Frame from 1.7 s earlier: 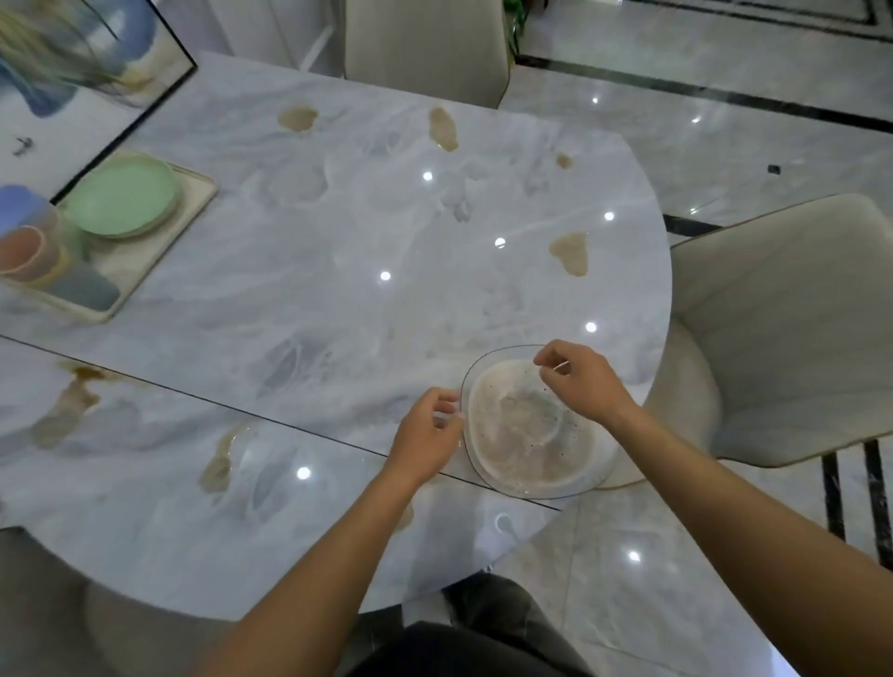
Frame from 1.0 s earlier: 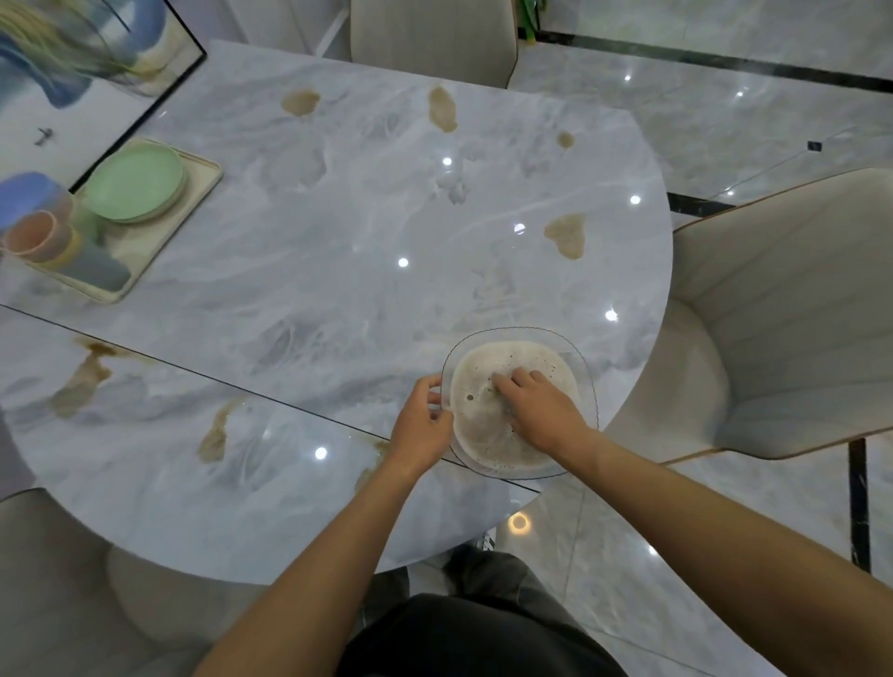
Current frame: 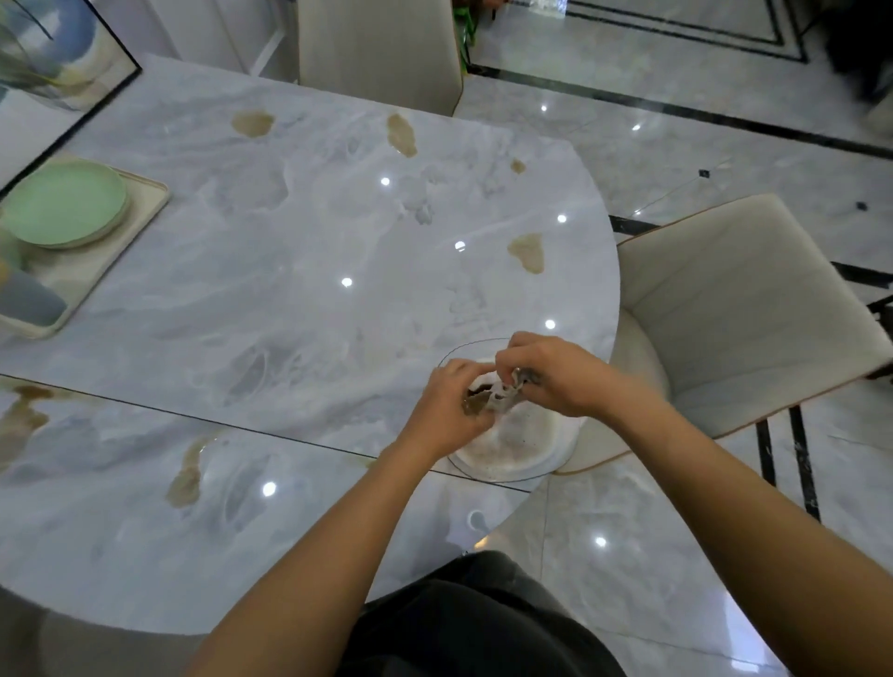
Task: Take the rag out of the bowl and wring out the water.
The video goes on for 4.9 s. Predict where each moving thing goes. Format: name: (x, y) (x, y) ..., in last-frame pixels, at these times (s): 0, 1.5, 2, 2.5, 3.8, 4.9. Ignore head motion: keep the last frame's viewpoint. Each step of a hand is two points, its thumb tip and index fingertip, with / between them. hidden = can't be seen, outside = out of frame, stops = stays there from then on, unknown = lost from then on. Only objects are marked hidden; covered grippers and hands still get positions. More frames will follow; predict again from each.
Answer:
gray cloth rag: (495, 394) (517, 401) stops
left hand: (493, 414)/(496, 372) (511, 391)/(514, 383) (506, 404)/(507, 392) (476, 368)/(521, 384) (515, 380)/(513, 374) (492, 369)/(506, 386)
right hand: (519, 387)/(512, 386) (538, 333)/(529, 323) (552, 339)/(541, 334) stops

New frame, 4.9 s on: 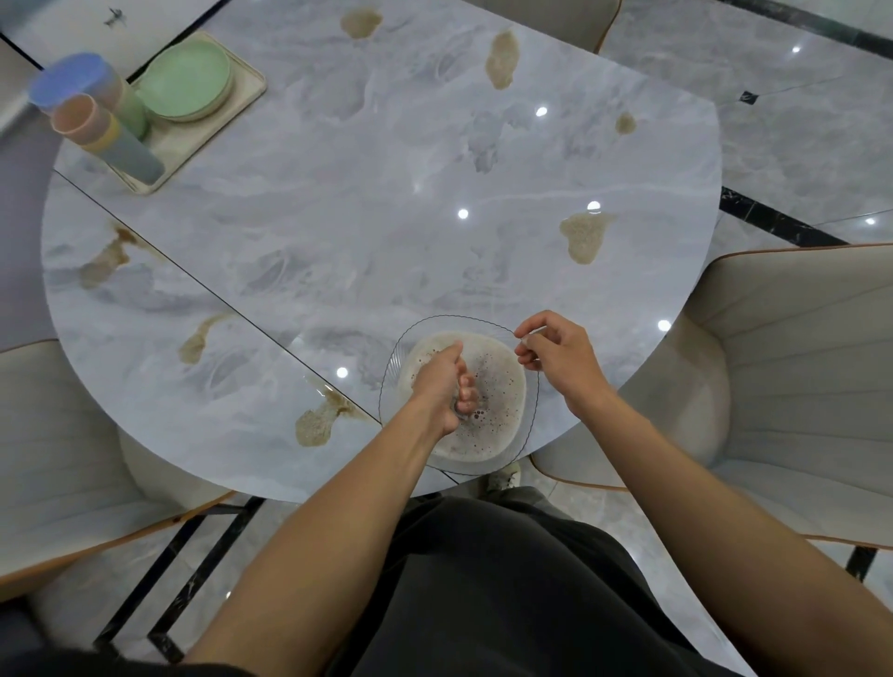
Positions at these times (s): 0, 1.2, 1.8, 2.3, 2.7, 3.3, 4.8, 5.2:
gray cloth rag: (458, 387) (463, 384) (467, 377) (462, 391) (463, 383) (469, 371) (225, 287) (77, 404)
left hand: (459, 350)/(455, 373) (455, 334)/(459, 371) (463, 333)/(463, 368) (469, 334)/(478, 377) (460, 363)/(473, 356) (453, 370)/(475, 363) (120, 271)/(148, 294) (29, 401)/(14, 393)
right hand: (532, 341)/(519, 339) (534, 341)/(523, 339) (542, 341)/(531, 339) (557, 345)/(547, 342) (516, 360)/(514, 356) (498, 355)/(501, 358) (199, 211)/(199, 211) (1, 304)/outside

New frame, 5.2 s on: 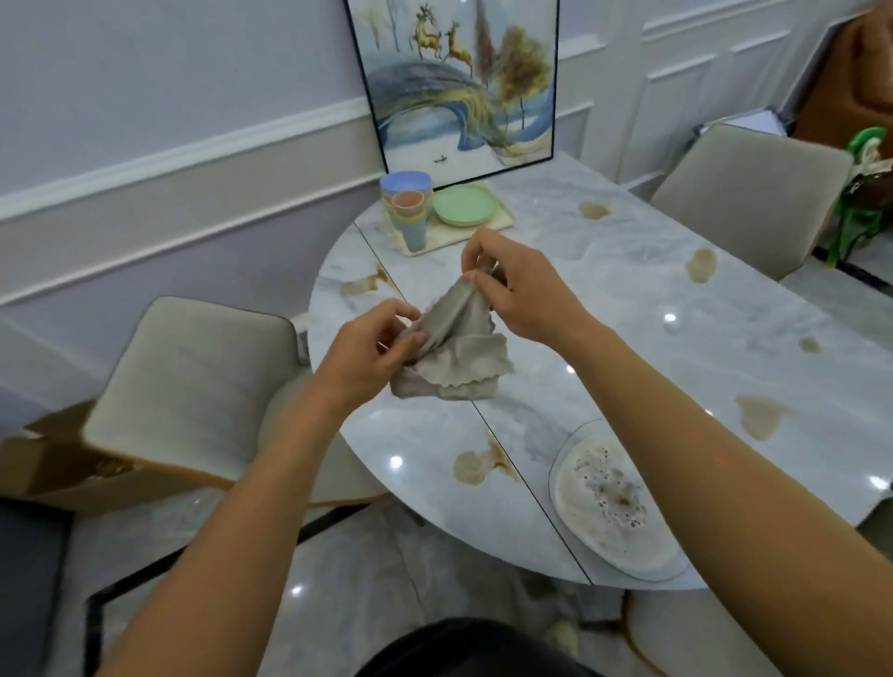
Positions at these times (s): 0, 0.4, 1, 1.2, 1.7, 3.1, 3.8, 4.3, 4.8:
gray cloth rag: (453, 346) (325, 375) (310, 376) (306, 371) (284, 364) (220, 435) (264, 429) (329, 434) (305, 391)
left hand: (420, 333)/(417, 325) (284, 318)/(289, 321) (296, 397)/(291, 371) (277, 394)/(274, 381) (191, 381)/(220, 374) (167, 445)/(174, 438) (143, 417)/(215, 401) (234, 429)/(222, 386) (218, 401)/(226, 381)
right hand: (475, 275)/(472, 273) (357, 330)/(346, 332) (303, 325)/(292, 331) (312, 289)/(303, 295) (397, 298)/(383, 296) (287, 345)/(292, 369) (353, 323)/(327, 325) (415, 359)/(399, 350) (385, 361)/(379, 352)

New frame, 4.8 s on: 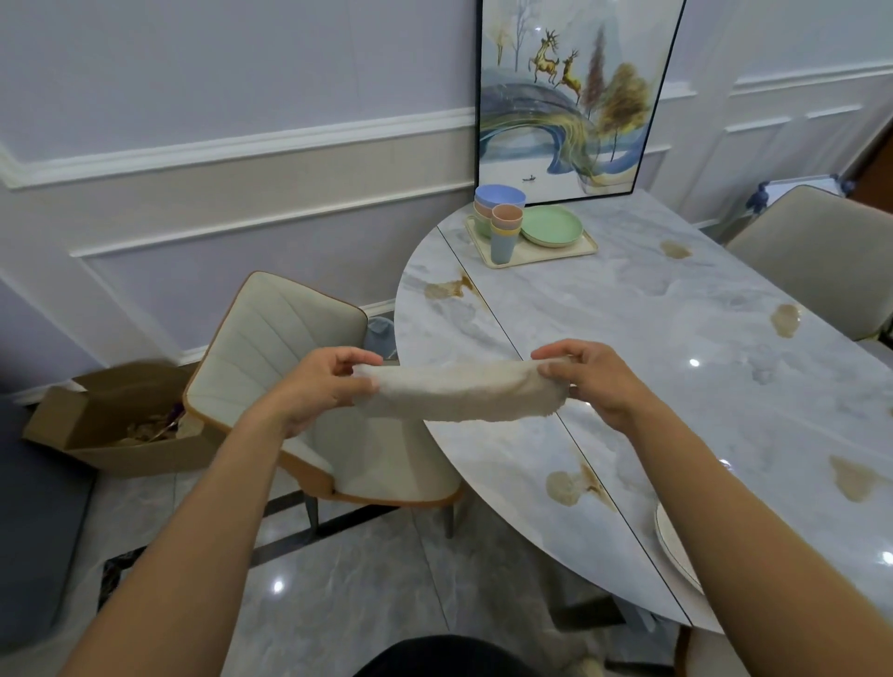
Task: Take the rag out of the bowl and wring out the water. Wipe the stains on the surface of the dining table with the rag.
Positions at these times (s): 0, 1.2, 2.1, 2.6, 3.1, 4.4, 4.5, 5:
gray cloth rag: (460, 389) (449, 328) (455, 422) (440, 463) (427, 441) (582, 496) (582, 494) (561, 460)
left hand: (380, 387)/(382, 367) (348, 303)/(345, 312) (370, 389)/(378, 397) (405, 402)/(431, 414) (413, 419)/(416, 406) (586, 463)/(593, 470) (587, 459)/(593, 467) (556, 423)/(560, 432)
right hand: (541, 372)/(535, 362) (552, 308)/(550, 301) (527, 368)/(522, 378) (441, 417)/(447, 436) (482, 419)/(461, 440) (601, 506)/(614, 477) (604, 506)/(617, 477) (582, 454)/(590, 444)

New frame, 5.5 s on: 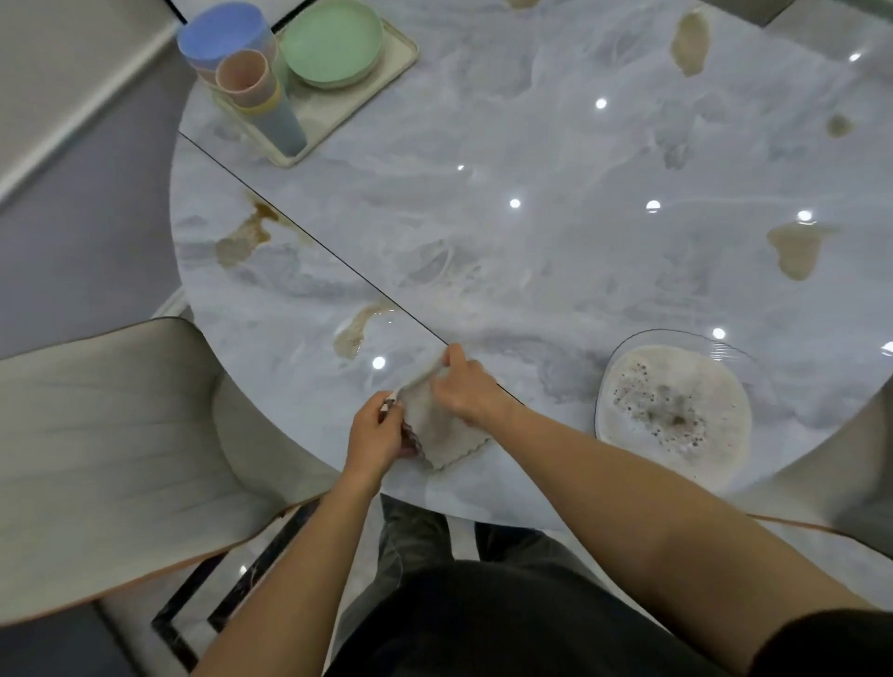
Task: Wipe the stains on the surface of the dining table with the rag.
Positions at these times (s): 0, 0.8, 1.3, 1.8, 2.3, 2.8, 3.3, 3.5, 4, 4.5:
gray cloth rag: (440, 416) (432, 442) (451, 422) (452, 435) (459, 357) (444, 437) (494, 350) (473, 314) (388, 287) (355, 307)
left hand: (399, 401)/(411, 406) (393, 441)/(394, 454) (436, 408)/(442, 415) (414, 410)/(408, 407) (337, 434)/(344, 427) (317, 438)/(324, 430) (307, 386)/(302, 373) (263, 366)/(259, 367) (184, 351)/(240, 360) (193, 352)/(239, 356)
right hand: (444, 379)/(446, 368) (451, 426)/(427, 399) (464, 378)/(437, 394) (455, 418)/(446, 407) (466, 377)/(449, 351) (451, 453)/(425, 438) (498, 372)/(486, 343) (479, 339)/(472, 303) (395, 311)/(381, 287) (364, 335)/(348, 308)

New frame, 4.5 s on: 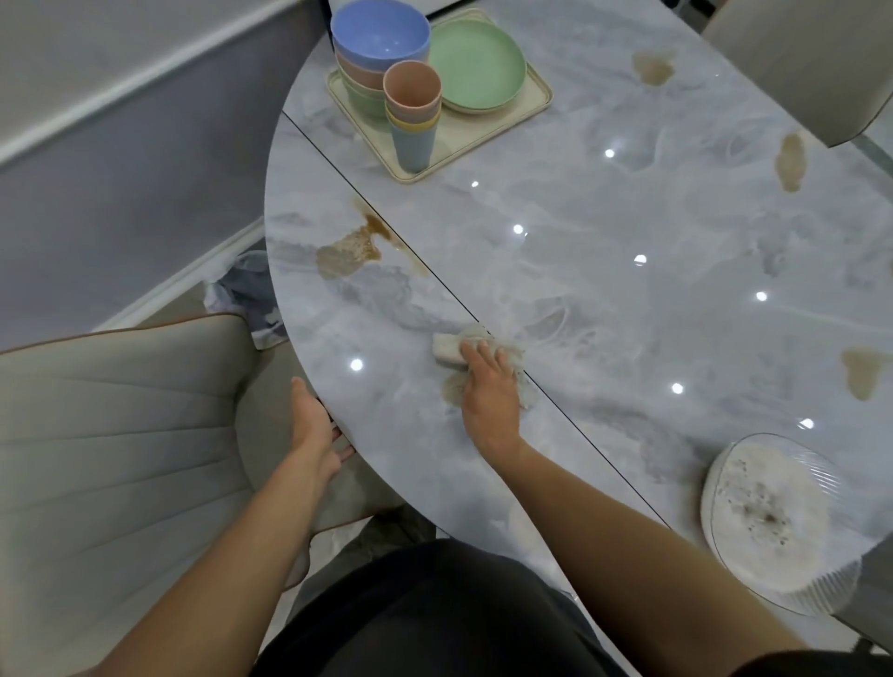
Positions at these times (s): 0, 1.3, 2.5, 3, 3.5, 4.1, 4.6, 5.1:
gray cloth rag: (474, 355) (519, 433) (493, 477) (513, 476) (489, 445) (421, 373) (441, 270) (405, 236)
left hand: (301, 378)/(341, 387) (338, 421)/(384, 430) (469, 449)/(475, 433) (505, 500)/(515, 463) (330, 428)/(331, 412) (315, 372)/(297, 360) (272, 284)/(267, 287) (265, 251)/(276, 247)
right hand: (482, 387)/(464, 353) (537, 422)/(521, 433) (520, 511)/(503, 478) (522, 454)/(505, 456) (488, 464)/(490, 443) (422, 381)/(423, 370) (441, 270)/(449, 270) (407, 223)/(419, 222)

